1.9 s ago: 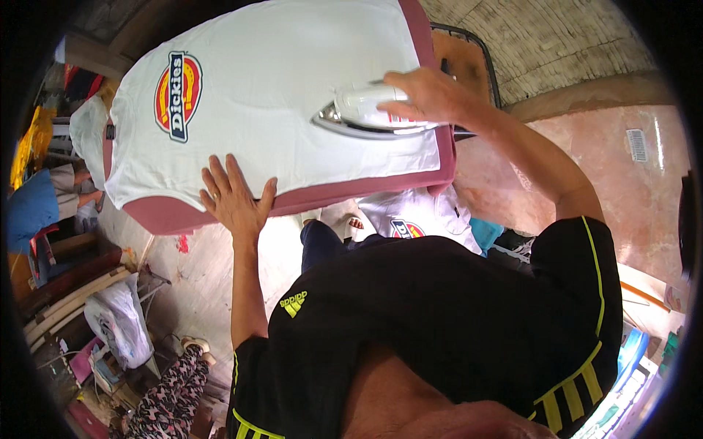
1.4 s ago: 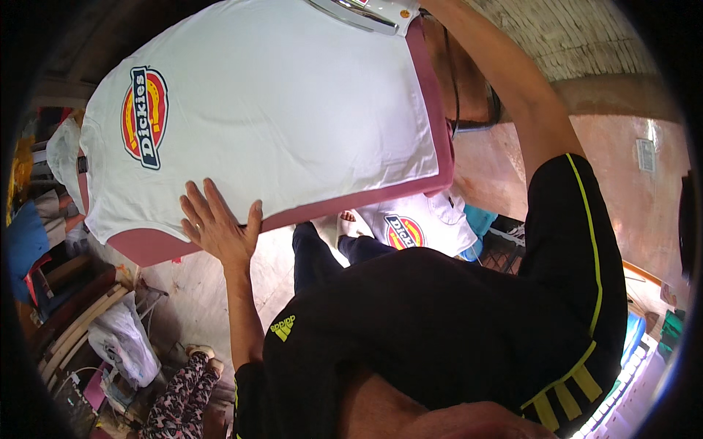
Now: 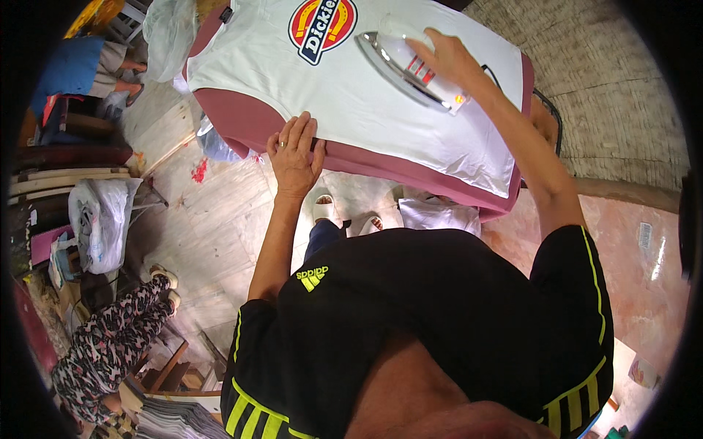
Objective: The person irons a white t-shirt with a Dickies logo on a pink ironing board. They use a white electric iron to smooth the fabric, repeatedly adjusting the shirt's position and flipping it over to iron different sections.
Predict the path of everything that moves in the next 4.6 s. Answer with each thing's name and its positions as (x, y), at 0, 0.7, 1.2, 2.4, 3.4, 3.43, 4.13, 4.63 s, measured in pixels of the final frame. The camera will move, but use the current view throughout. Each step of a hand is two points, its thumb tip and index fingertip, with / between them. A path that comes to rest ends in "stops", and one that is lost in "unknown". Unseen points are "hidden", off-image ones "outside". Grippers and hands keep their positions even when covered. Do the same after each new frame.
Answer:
white electric iron: (412, 69) (402, 95) (359, 124) (440, 154) (466, 149) (467, 138) (489, 160) (494, 145)
left hand: (323, 142)/(314, 121) (312, 141)/(312, 126) (306, 140)/(304, 129) (377, 130)/(363, 93) (364, 124)/(348, 87) (364, 124)/(348, 87) (354, 121)/(342, 85) (354, 121)/(342, 86)
right hand: (407, 44)/(423, 38) (404, 70)/(422, 72) (354, 110)/(375, 109) (455, 153)/(462, 148) (475, 149)/(481, 136) (481, 134)/(488, 123) (500, 160)/(504, 144) (508, 139)/(512, 132)

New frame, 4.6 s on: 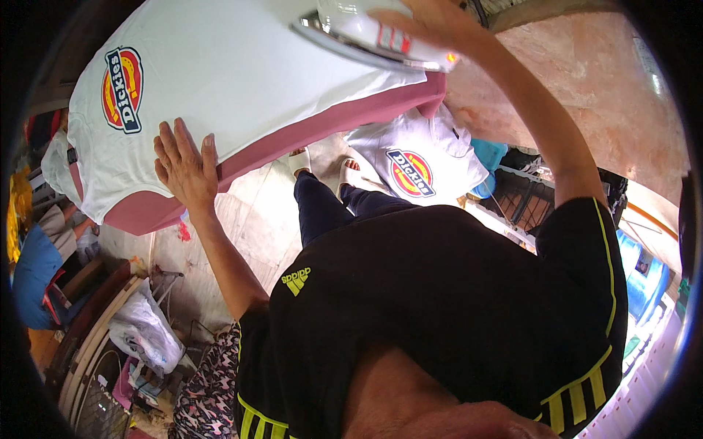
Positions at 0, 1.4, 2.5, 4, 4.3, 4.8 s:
white electric iron: (371, 33) (209, 29) (167, 68) outside outside outside
left hand: (211, 135)/(179, 117) (197, 146)/(165, 137) (172, 139)/(154, 127) (262, 100)/(229, 66) (293, 103)/(255, 66) (291, 105)/(252, 66)
right hand: (379, 16)/(386, 3) (185, 24)/(207, 3) (149, 54)/(173, 51) outside outside outside

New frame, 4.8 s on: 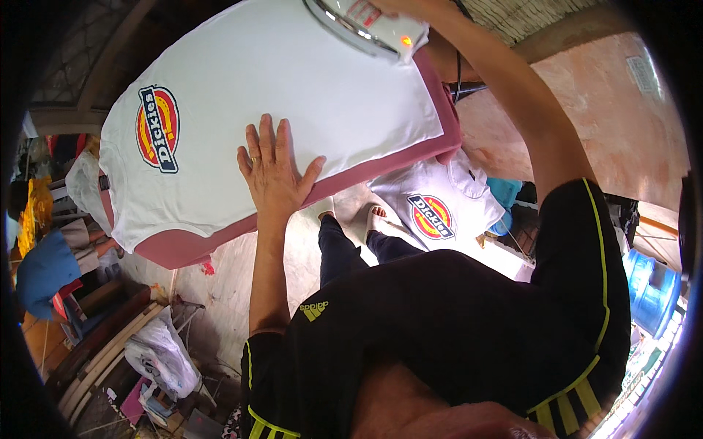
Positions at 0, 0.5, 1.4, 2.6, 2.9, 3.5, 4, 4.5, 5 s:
white electric iron: (366, 22) (385, 24) (369, 124) (207, 214) (214, 234) (144, 240) (127, 245) (200, 212) (200, 204)
white sleeveless Dickies t-shirt: (258, 110) (258, 110) (258, 110) (237, 113) (222, 130) (161, 181) (127, 215) (135, 209) (135, 203)
right hand: outside outside (370, 112)/(369, 89) (196, 211)/(216, 196) (204, 232)/(222, 213) (137, 243)/(147, 223) (118, 250)/(128, 231) (192, 211)/(211, 187) (200, 204)/(209, 181)

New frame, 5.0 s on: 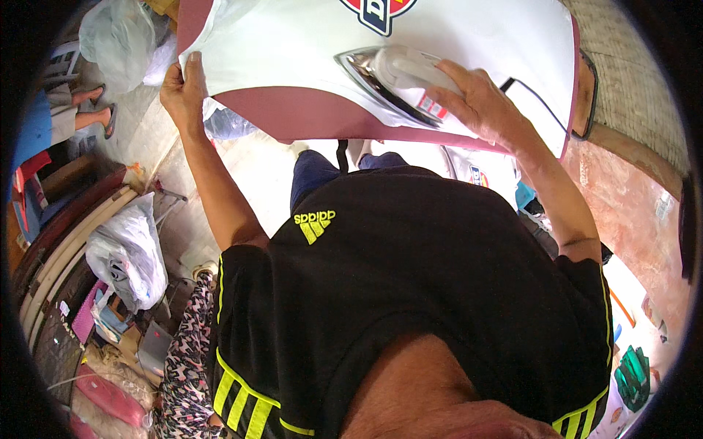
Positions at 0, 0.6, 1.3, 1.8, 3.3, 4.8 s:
white electric iron: (409, 88) (362, 85) (212, 76) (312, 68) (514, 76) (567, 91)
white sleeveless Dickies t-shirt: (412, 38) (402, 25) (354, 13) (392, 25) (397, 32) (397, 32)
left hand: (194, 56)/(199, 66) (195, 58)/(200, 59) (174, 81)/(183, 80) (208, 55)/(198, 68) (389, 97)/(383, 53) (508, 173)/(529, 150)
right hand: (431, 93)/(429, 73) (375, 91)/(385, 78) (214, 81)/(235, 47) (324, 65)/(346, 56) (513, 55)/(511, 42) (569, 67)/(565, 59)

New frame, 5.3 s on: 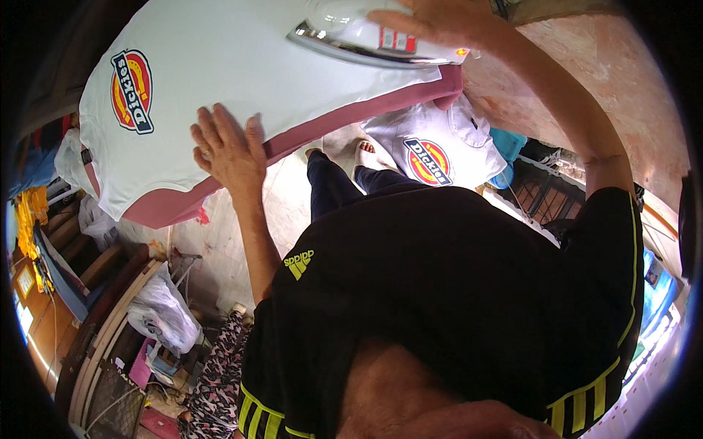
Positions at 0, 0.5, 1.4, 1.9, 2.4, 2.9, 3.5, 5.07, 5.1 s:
white electric iron: (376, 35) (387, 64) outside outside stops
white sleeveless Dickies t-shirt: (225, 71) (225, 71) (225, 71) (225, 71) (225, 71) (246, 83) (239, 56) (257, 74) (257, 72)
left hand: (257, 119)/(219, 104) (248, 125)/(211, 114) (407, 18)/(413, 16) (398, 5)/(403, 1) (348, 14)/outside (213, 150)/(193, 141) (143, 205)/(134, 187) (110, 190)/(103, 191) (107, 182)/(101, 184)
right hand: (374, 18)/(376, 3) (412, 64)/(404, 37) outside outside (392, 26)/(381, 21) (452, 44)/(441, 28) (469, 33)/(444, 12) (288, 33)/(281, 22) (261, 27)/(256, 17)

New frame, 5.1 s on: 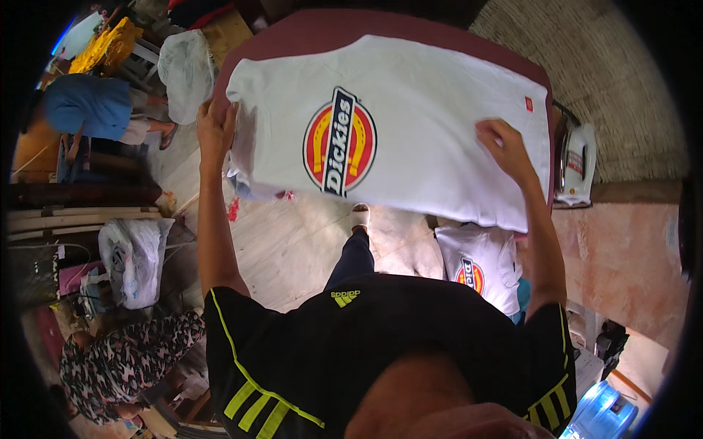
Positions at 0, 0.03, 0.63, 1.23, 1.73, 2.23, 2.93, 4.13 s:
white sleeveless Dickies t-shirt: (395, 137) (393, 132) (371, 119) (355, 108) (382, 115) (417, 106) (418, 118) (455, 150)
left hand: (234, 104)/(223, 99) (237, 97)/(226, 92) (249, 73)/(249, 77) (247, 73)/(242, 69) (337, 100)/(331, 78) (392, 85)/(389, 56) (391, 83)/(388, 56) (519, 107)/(527, 94)
right hand: (478, 135)/(477, 124) (466, 117)/(464, 106) (382, 51)/(380, 47) (387, 48)/(388, 44) (377, 45)/(379, 40) (539, 95)/(550, 98) (542, 100)/(543, 95) (506, 139)/(519, 122)

